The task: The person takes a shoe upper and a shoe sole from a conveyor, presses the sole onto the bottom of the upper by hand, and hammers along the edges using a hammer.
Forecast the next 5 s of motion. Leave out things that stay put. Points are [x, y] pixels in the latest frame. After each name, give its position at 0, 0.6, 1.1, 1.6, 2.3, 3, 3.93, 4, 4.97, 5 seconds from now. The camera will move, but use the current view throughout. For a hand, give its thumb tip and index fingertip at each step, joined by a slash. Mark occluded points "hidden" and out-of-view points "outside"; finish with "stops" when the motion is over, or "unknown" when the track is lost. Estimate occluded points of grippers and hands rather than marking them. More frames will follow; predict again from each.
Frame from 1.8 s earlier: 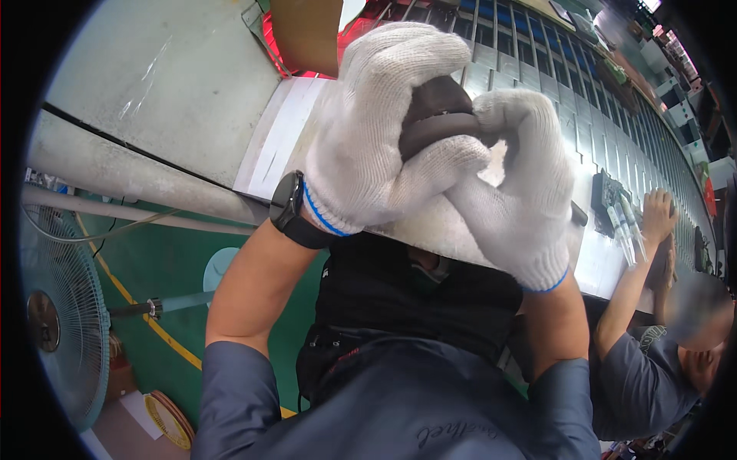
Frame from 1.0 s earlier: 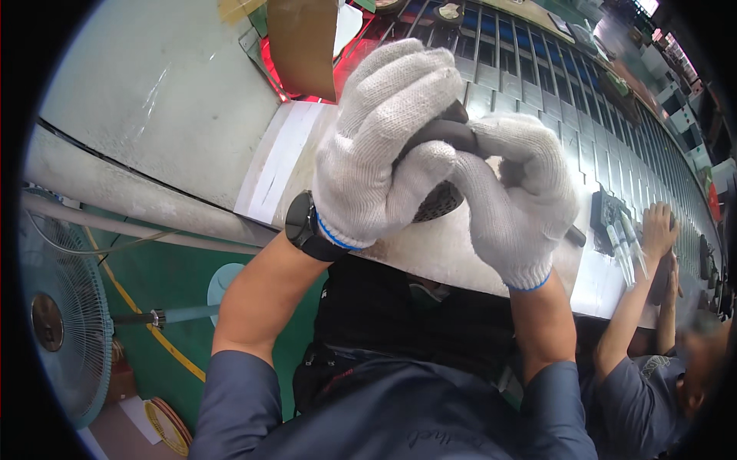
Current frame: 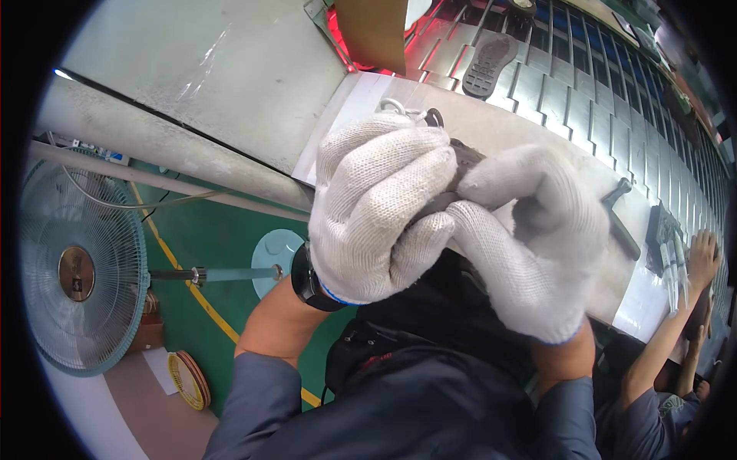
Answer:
brown laced shoe with sole on a green last: [456, 178] [458, 203] [464, 207] [481, 197] [488, 183] [504, 184] [527, 194] [530, 195] [526, 203] [528, 204]
left hand: [449, 222]/[443, 152] [442, 253]/[426, 186] [451, 243]/[446, 186] [460, 223]/[464, 178] [475, 211]/[466, 182] [505, 215]/[526, 143] [528, 225]/[536, 157] [530, 226]/[538, 158] [530, 223]/[522, 148] [535, 224]/[525, 150]
right hand: [464, 212]/[478, 190] [489, 230]/[484, 186] [497, 227]/[497, 203] [522, 212]/[515, 178] [518, 217]/[524, 191] [535, 209]/[536, 169] [571, 213]/[568, 151] [573, 212]/[567, 155] [611, 219]/[618, 199] [607, 218]/[613, 198]

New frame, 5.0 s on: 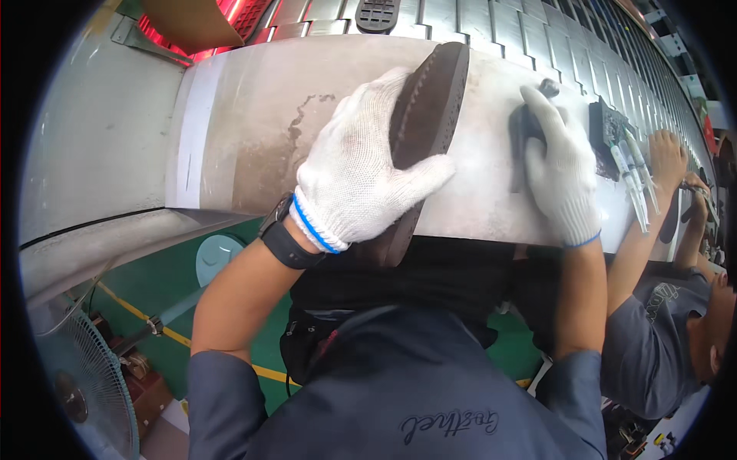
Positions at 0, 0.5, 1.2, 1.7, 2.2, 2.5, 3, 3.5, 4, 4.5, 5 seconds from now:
brown laced shoe with sole on a green last: [415, 140] [416, 140] [423, 142] [428, 165] [431, 172] [416, 184] [419, 170] [429, 86] [566, 140] [572, 202] [502, 318]
metal hammer-head lasting tool: [530, 124] [514, 92] [514, 47] [495, 155] [444, 283] [468, 240] [490, 255] [564, 178] [667, 343] hidden [652, 404]
left hand: [430, 162]/[393, 74] [429, 170]/[404, 78] [436, 162]/[408, 74] [422, 124]/[411, 81] [432, 122]/[411, 81] [424, 125]/[409, 80] [417, 127]/[392, 85] [468, 101]/outside [559, 176]/[605, 44] [548, 210]/[629, 105] [497, 256]/[573, 239]
right hand: [532, 127]/[534, 102] [499, 102]/[476, 76] [501, 22]/[484, 25] [472, 176]/[464, 127] [436, 295]/[429, 242] [465, 260]/[456, 228] [465, 250]/[456, 208] [548, 166]/[527, 140] [651, 355]/[688, 242] [691, 330]/[687, 222] [621, 391]/[620, 308]

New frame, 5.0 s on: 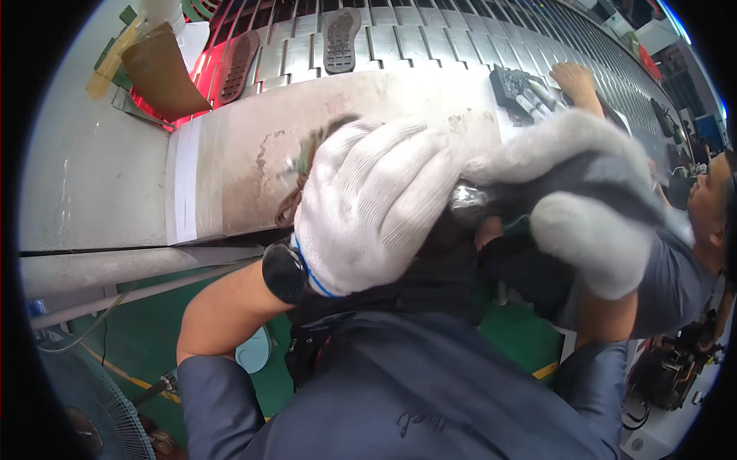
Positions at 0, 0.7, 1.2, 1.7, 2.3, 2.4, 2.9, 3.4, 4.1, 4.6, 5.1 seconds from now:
brown laced shoe with sole on a green last: [432, 230] [388, 180] [379, 179] [363, 174] [361, 176] [359, 181] [365, 187] [379, 209] [382, 172] [397, 165] [421, 173]
metal hammer-head lasting tool: [564, 186] [480, 262] [496, 226] [488, 192] [410, 98] [391, 84] [409, 128] [431, 126] [492, 148] [499, 173] [537, 175]
left hand: [419, 192]/[437, 136] [402, 213]/[419, 189] [399, 209]/[416, 187] [401, 216]/[410, 206] [413, 221]/[411, 220] [412, 224]/[409, 222] [375, 174]/[330, 112] [389, 207]/[370, 147] [393, 252]/[359, 113] [397, 238]/[374, 104] [397, 244]/[391, 124]
right hand: [542, 213]/[501, 160] [483, 264]/[472, 242] [481, 232]/[472, 214] [463, 207]/[456, 186] [384, 119]/[382, 116] [364, 103]/[365, 103] [408, 125]/[393, 122] [407, 146]/[396, 139] [510, 166]/[477, 118] [546, 250]/[505, 146] [555, 217]/[514, 150]

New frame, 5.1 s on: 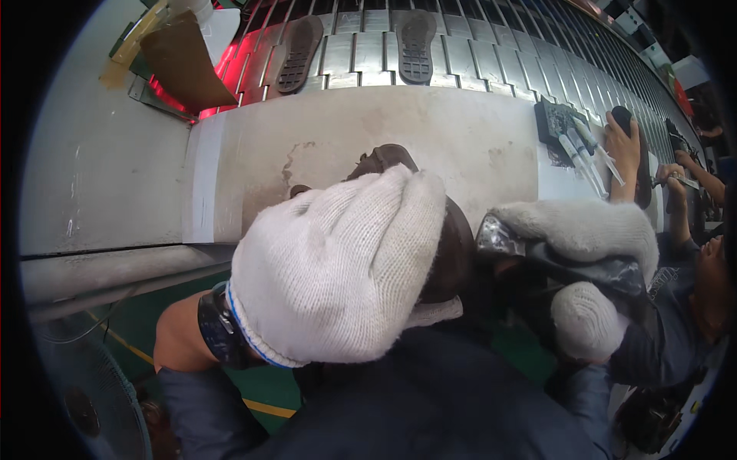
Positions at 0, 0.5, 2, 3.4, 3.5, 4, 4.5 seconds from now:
brown laced shoe with sole on a green last: [449, 236] [407, 211] [392, 185] [449, 198] [454, 198] [457, 191] [443, 157]
metal hammer-head lasting tool: [564, 270] [552, 237] [450, 217] [523, 194] [531, 183] [543, 131] [534, 146]
left hand: [415, 295]/[426, 188] [404, 301]/[406, 225] [419, 264]/[382, 199] [461, 209]/[447, 122] [457, 215]/[445, 129] [452, 218]/[447, 130] [455, 208]/[436, 92]
right hand: [569, 323]/[548, 231] [572, 289]/[547, 195] [442, 238]/[442, 207] [500, 190]/[496, 176] [513, 180]/[509, 169] [526, 133]/[515, 122] [534, 160]/[522, 136]

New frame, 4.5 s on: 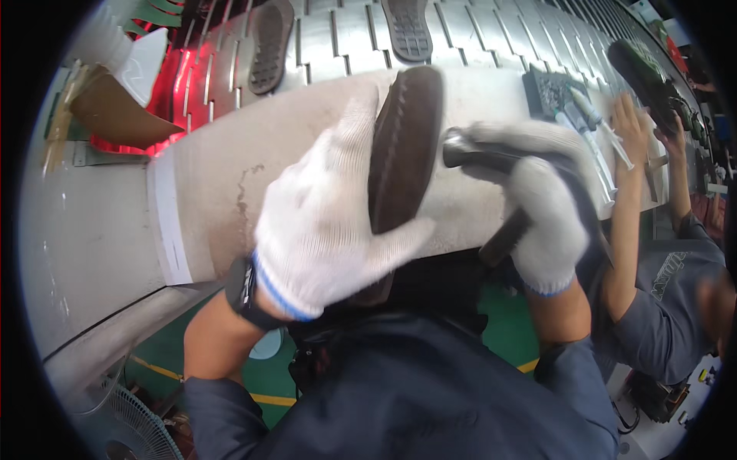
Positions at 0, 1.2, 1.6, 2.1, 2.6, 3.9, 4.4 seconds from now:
brown laced shoe with sole on a green last: [398, 178] [438, 290] [466, 345] [448, 390] [313, 315] [349, 343] [394, 8]
metal hammer-head lasting tool: [524, 163] [690, 266] [645, 323] [583, 357] [459, 162] [493, 162] [493, 162]
left hand: [423, 237]/[379, 90] [445, 315]/[485, 242] [452, 349]/[495, 286] [439, 364]/[484, 345] [378, 340]/[315, 243] [262, 271]/[319, 234] [322, 229]/[293, 201]
right hand: [525, 177]/[508, 140] [625, 454]/[683, 324] [617, 451]/[641, 326] [540, 443]/[540, 387] [462, 222]/[462, 169] [402, 359]/[354, 340] [390, 13]/[397, 16]

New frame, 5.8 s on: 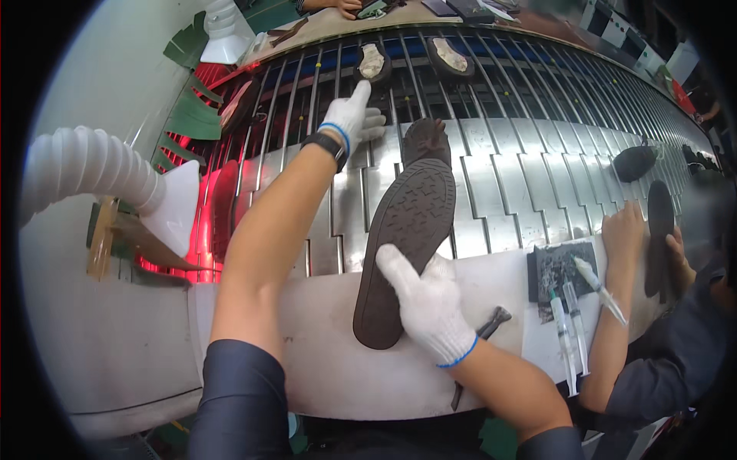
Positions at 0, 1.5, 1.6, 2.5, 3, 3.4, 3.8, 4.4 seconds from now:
dark brown rubber sole: [403, 247] outside outside [312, 456] outside outside outside [334, 424]
brown shoe upper with pale underside: [372, 64] outside outside outside outside outside outside [290, 417]
left hand: [366, 81]/[370, 102] [241, 449]/[241, 405] [244, 457]/[249, 414] unknown
right hand: [384, 250]/[377, 251] [377, 459]/[364, 429] outside/[350, 435] outside/[320, 446] [336, 458]/[321, 444] [328, 455]/[319, 443] outside/[309, 453] [359, 404]/[355, 347]

